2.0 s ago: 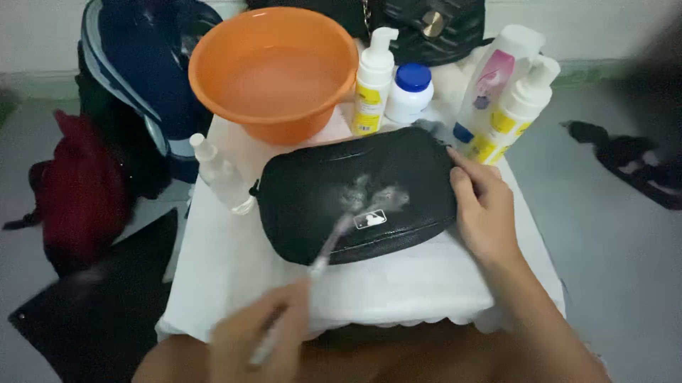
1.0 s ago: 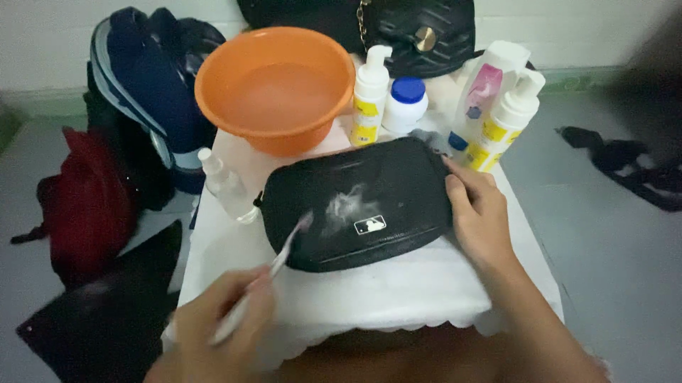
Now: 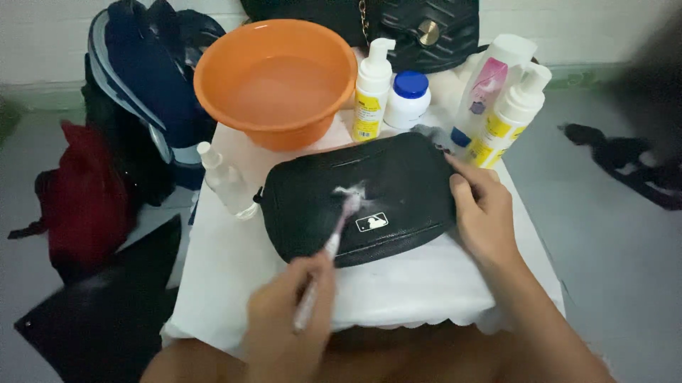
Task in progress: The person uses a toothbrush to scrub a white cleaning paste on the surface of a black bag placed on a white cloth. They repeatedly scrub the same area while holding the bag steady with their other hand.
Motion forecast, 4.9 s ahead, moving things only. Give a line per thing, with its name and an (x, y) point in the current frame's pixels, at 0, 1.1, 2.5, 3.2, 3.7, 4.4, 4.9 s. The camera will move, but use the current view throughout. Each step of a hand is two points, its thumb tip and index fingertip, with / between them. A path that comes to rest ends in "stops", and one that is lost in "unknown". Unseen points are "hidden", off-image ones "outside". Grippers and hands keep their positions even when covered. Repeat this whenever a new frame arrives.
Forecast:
white and pink toothbrush: (326, 261) (305, 260) (355, 263) (377, 209) (408, 199) (392, 202) (329, 242)
left hand: (299, 279)/(303, 273) (301, 265)/(299, 252) (362, 267)/(357, 252) (384, 218)/(380, 209) (413, 206)/(412, 194) (401, 208)/(398, 193) (344, 252)/(343, 235)

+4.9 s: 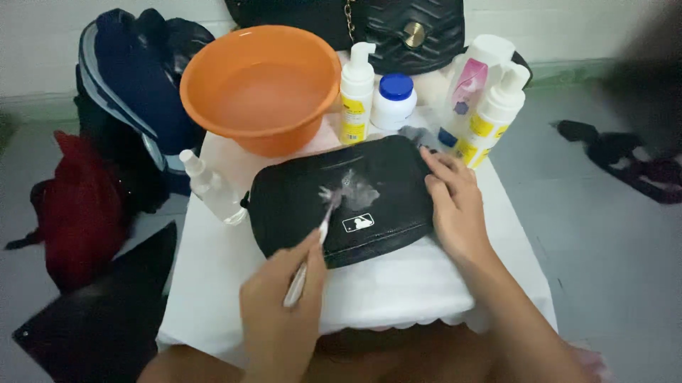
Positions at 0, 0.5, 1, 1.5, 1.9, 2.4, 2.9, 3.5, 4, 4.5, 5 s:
white and pink toothbrush: (315, 248) (318, 247) (324, 246) (342, 244) (325, 243) (344, 245) (343, 258) (301, 285) (277, 298) (282, 283) (297, 274)
left hand: (330, 258)/(330, 241) (325, 255)/(326, 241) (316, 260)/(316, 251) (335, 259)/(333, 249) (322, 256)/(323, 242) (335, 257)/(336, 245) (343, 262)/(339, 266) (307, 285)/(308, 274) (293, 283)/(291, 274) (344, 280)/(341, 266) (297, 289)/(300, 268)

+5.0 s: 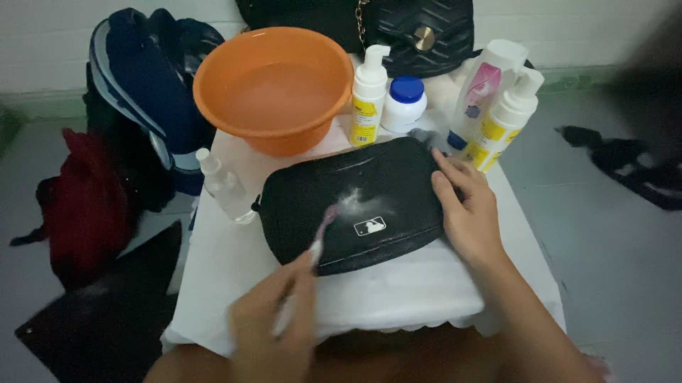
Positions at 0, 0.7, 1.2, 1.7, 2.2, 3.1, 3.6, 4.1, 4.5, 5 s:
white and pink toothbrush: (308, 268) (349, 291) (342, 299) (317, 307) (281, 289) (278, 283) (294, 265) (320, 255) (301, 263) (328, 249)
left hand: (308, 283)/(310, 263) (344, 290)/(342, 272) (344, 283)/(342, 268) (320, 293)/(318, 282) (296, 285)/(296, 272) (285, 281)/(287, 270) (302, 272)/(299, 264) (318, 266)/(317, 265) (309, 271)/(307, 267) (325, 263)/(325, 260)

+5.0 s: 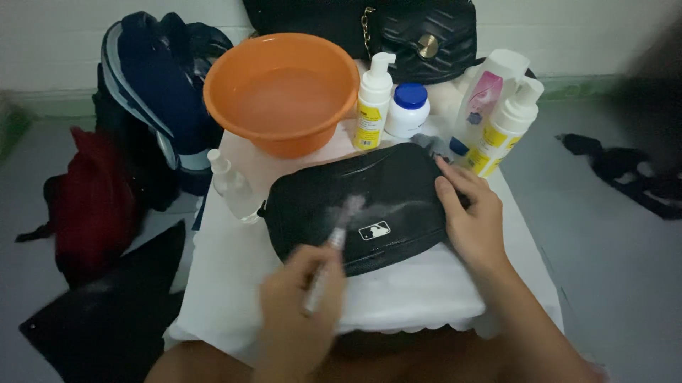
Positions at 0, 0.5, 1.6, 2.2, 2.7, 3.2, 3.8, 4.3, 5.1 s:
white and pink toothbrush: (331, 253) (365, 281) (264, 262) (298, 265) (283, 284) (265, 268) (327, 262) (327, 295) (306, 289)
left hand: (328, 267)/(328, 264) (359, 291)/(356, 282) (277, 275)/(271, 263) (294, 270)/(289, 260) (293, 281)/(291, 273) (281, 273)/(276, 271) (322, 282)/(320, 271) (315, 308)/(314, 299) (300, 298)/(295, 296)

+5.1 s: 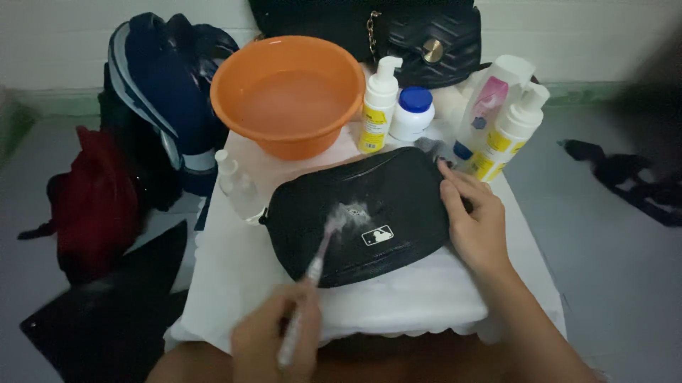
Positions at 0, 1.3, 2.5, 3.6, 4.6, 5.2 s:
white and pink toothbrush: (309, 290) (364, 276) (352, 291) (403, 255) (402, 243) (317, 281)
left hand: (303, 299)/(298, 298) (361, 286)/(356, 278) (369, 290)/(369, 281) (398, 264)/(397, 261) (404, 241)/(401, 247) (344, 273)/(342, 259)

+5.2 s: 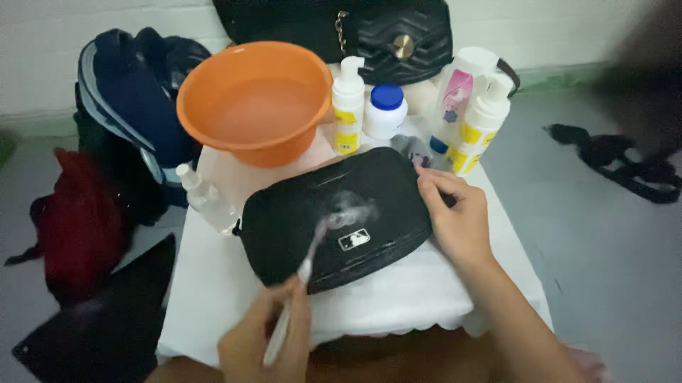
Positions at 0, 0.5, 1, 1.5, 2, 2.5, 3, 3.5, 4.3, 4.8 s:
white and pink toothbrush: (297, 290) (308, 289) (311, 282) (328, 278) (304, 308) (282, 313) (253, 319) (238, 298) (249, 310) (237, 312)
left hand: (324, 280)/(323, 266) (313, 305)/(312, 285) (312, 295)/(311, 281) (325, 292)/(320, 281) (274, 341)/(279, 314) (277, 326)/(276, 297) (258, 314)/(261, 306) (256, 288)/(260, 283) (248, 310)/(252, 300) (255, 301)/(256, 292)

